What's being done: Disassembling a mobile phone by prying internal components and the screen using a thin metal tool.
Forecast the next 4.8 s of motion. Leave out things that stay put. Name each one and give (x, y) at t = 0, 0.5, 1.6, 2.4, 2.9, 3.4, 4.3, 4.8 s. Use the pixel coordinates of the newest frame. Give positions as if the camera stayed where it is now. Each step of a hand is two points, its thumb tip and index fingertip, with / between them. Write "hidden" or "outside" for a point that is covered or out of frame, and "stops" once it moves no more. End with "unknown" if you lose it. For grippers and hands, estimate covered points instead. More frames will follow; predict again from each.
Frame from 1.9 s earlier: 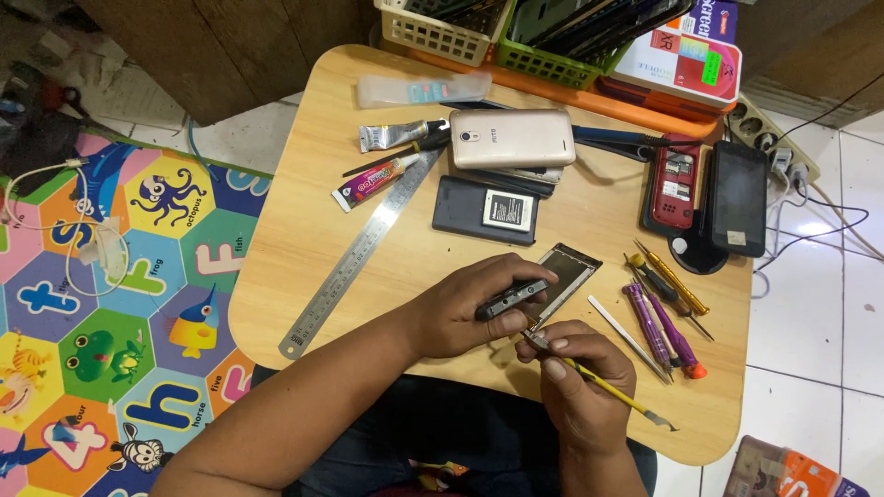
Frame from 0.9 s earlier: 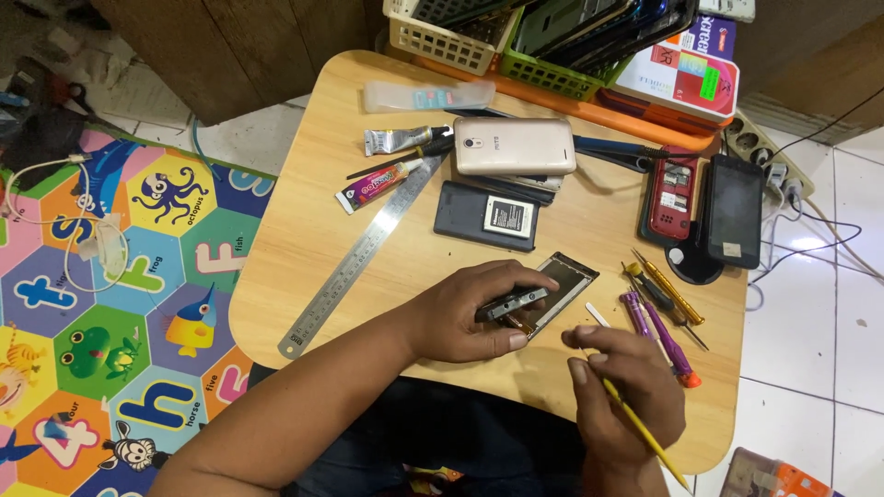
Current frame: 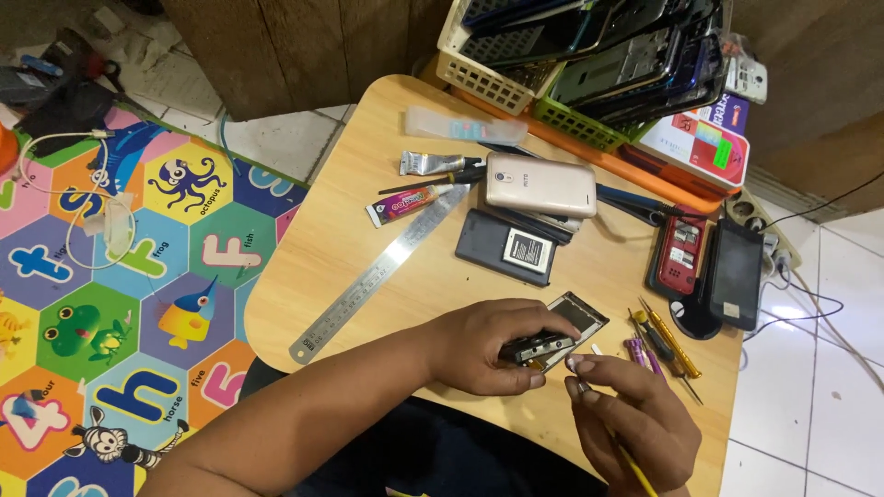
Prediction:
yellow-handled craft knife: (633, 465) (601, 462) (586, 469) (599, 472) (620, 472) (615, 478) (652, 445) (583, 394)
left hand: (539, 380)/(576, 334) (540, 384)/(576, 337) (541, 386)/(578, 345) (546, 371)/(574, 348) (543, 377)/(575, 351) (546, 375)/(571, 353) (541, 366)/(573, 331) (533, 363)/(570, 334)
right hand: (566, 390)/(583, 400) (553, 386)/(569, 396) (552, 383)/(569, 402) (565, 378)/(583, 403) (574, 377)/(599, 403) (566, 379)/(585, 407) (617, 376)/(620, 374) (621, 364)/(618, 381)

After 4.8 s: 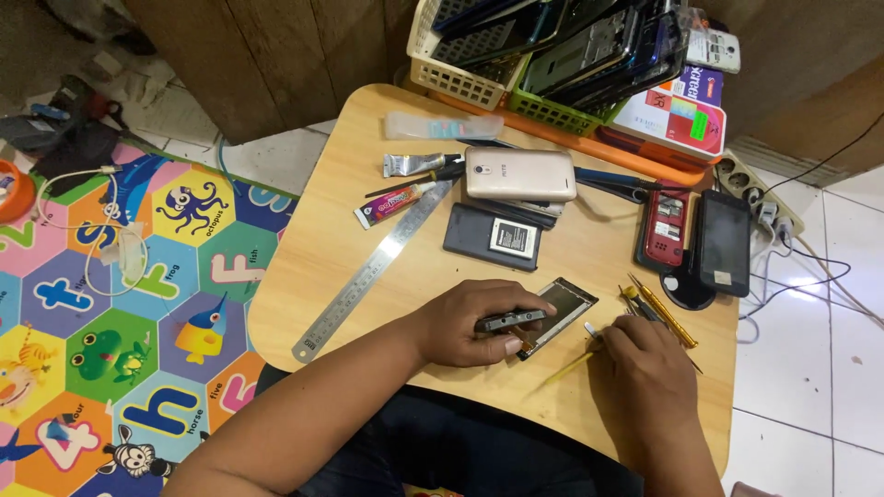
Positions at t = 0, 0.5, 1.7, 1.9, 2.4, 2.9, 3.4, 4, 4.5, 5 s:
metal tweezers: (593, 331) (613, 354) (647, 350) (647, 350) (621, 369) (616, 371) (617, 382) (610, 387) (618, 430) (583, 425)
left hand: (517, 342)/(550, 311) (520, 350)/(551, 318) (518, 366)/(542, 325) (519, 364)/(543, 326) (530, 361)/(549, 324) (531, 381)/(551, 321) (527, 386)/(551, 322) (527, 385)/(551, 321) (522, 392)/(552, 323) (505, 380)/(551, 323)
right hand: (609, 338)/(607, 355) (622, 383)/(628, 372) (655, 400)/(662, 343) (667, 403)/(659, 364) (650, 372)/(658, 371) (640, 370)/(642, 357) (635, 380)/(638, 363) (610, 387)/(620, 376) (603, 411)/(630, 426) (571, 412)/(593, 428)

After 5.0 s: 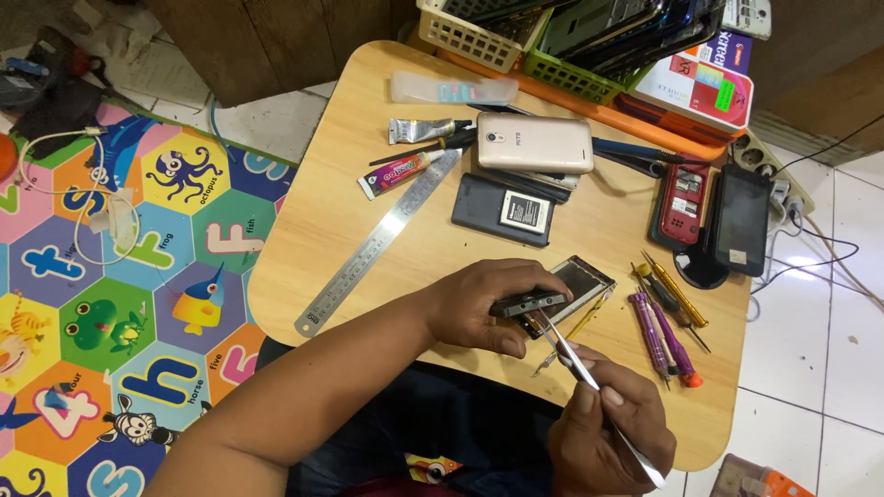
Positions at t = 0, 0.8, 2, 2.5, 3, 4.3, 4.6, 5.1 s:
metal tweezers: (602, 398) (592, 388) (602, 393) (582, 390) (616, 394) (566, 412) (621, 381) (602, 390)
left hand: (521, 351)/(567, 294) (512, 314)/(570, 285) (542, 327)/(567, 291) (538, 324)/(558, 288) (543, 331)/(562, 299) (531, 326)/(563, 290) (530, 338)/(566, 295) (544, 340)/(560, 294)
right hand: (588, 384)/(614, 401) (582, 380)/(605, 392) (572, 361)/(570, 353) (556, 363)/(561, 350) (566, 354)/(570, 345) (540, 357)/(544, 352) (579, 352)/(582, 339) (562, 351)/(569, 348)

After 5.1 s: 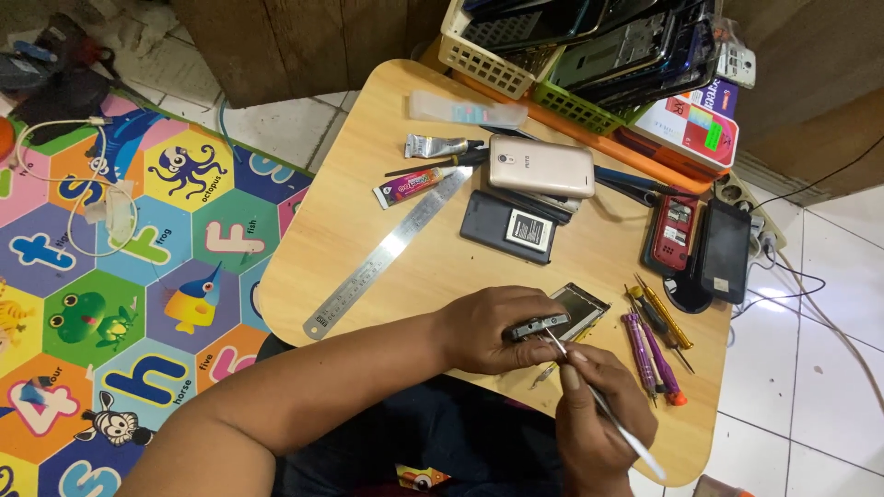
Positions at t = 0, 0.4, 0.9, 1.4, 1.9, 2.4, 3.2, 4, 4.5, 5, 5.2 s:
black phone body: (537, 326) (540, 323) (544, 339) (548, 322) (550, 331) (549, 324) (553, 326) (560, 320) (561, 313) (564, 324) (562, 323)
metal tweezers: (605, 403) (579, 419) (663, 381) (644, 396) (655, 393) (582, 418) (597, 418) (600, 382) (582, 356) (587, 344) (580, 346)
left hand: (552, 354)/(566, 311) (543, 346)/(568, 306) (538, 362)/(577, 331) (531, 331)/(573, 312) (535, 345)/(574, 327) (534, 338)/(570, 313) (540, 336)/(581, 312) (545, 325)/(582, 310) (547, 320)/(584, 306) (553, 337)/(586, 311) (551, 339)/(583, 311)
right hand: (567, 365)/(574, 362) (553, 360)/(557, 358) (581, 354)/(574, 353) (577, 346)/(571, 339) (573, 350)/(571, 346) (556, 349)/(560, 345) (577, 384)/(589, 352) (606, 435)/(594, 385) (591, 368)/(588, 345) (608, 353)/(603, 353) (604, 357)/(592, 345)

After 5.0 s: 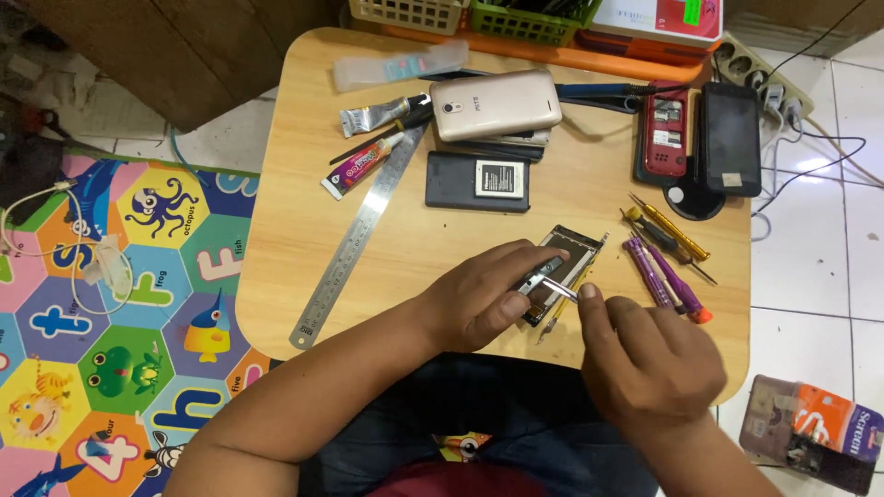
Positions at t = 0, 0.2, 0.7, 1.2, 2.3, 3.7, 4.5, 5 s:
black phone body: (539, 276) (535, 277) (539, 283) (535, 281) (535, 277) (530, 298) (535, 316) (537, 318)
metal tweezers: (566, 293) (559, 296) (568, 300) (563, 296) (562, 288) (562, 310) (560, 323) (553, 330)
detached phone screen: (561, 271) (561, 271) (561, 271) (561, 271) (561, 271) (551, 255) (534, 243) (533, 243)
left hand: (524, 295)/(564, 255) (521, 299)/(560, 255) (523, 298)/(565, 263) (516, 292)/(562, 266) (511, 282)/(556, 269) (535, 331)/(557, 266) (541, 356)/(561, 283) (545, 358)/(559, 287)
right hand: (591, 297)/(586, 297) (586, 303)/(573, 292) (596, 312)/(578, 290) (571, 314)/(559, 282) (581, 299)/(575, 286) (563, 336)/(561, 305) (566, 339)/(569, 326) (558, 336)/(563, 335)

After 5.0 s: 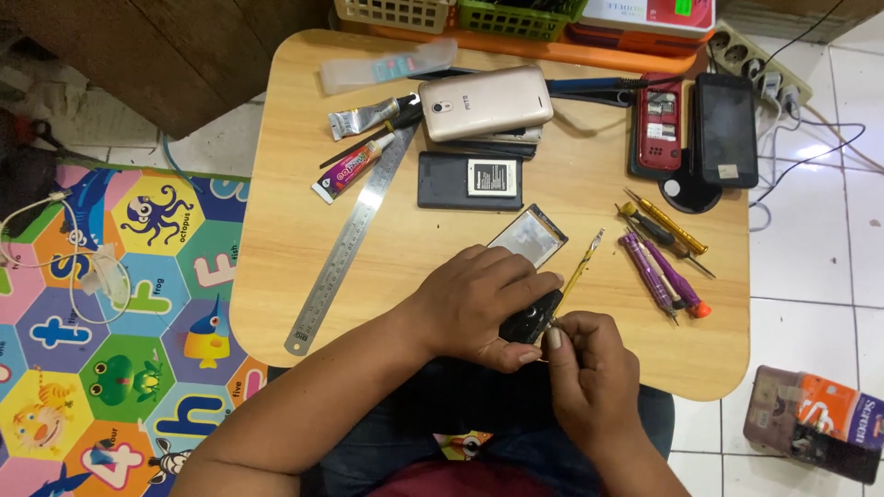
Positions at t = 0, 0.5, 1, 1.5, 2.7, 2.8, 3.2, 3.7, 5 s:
black phone body: (532, 318) (527, 303) (515, 283) (517, 291) (524, 307) (523, 308) (530, 300) (530, 300) (515, 298)
metal tweezers: (550, 329) (537, 335) (562, 317) (551, 306) (550, 319) (550, 320) (553, 302) (549, 306) hidden
left hand: (541, 358)/(554, 286) (535, 341)/(552, 268) (508, 313)/(545, 255) (515, 323)/(546, 260) (546, 371)/(536, 282) (541, 375)/(538, 281) (537, 378)/(543, 274) (539, 382)/(540, 275) (529, 344)/(540, 266)
right hand: (555, 334)/(560, 333) (535, 350)/(540, 345) (564, 320)/(562, 323) (551, 310)/(554, 310) (551, 318)/(553, 322) (546, 322)/(550, 321) (527, 332)/(554, 302) (523, 327)/(548, 315) (547, 320)/(551, 314)

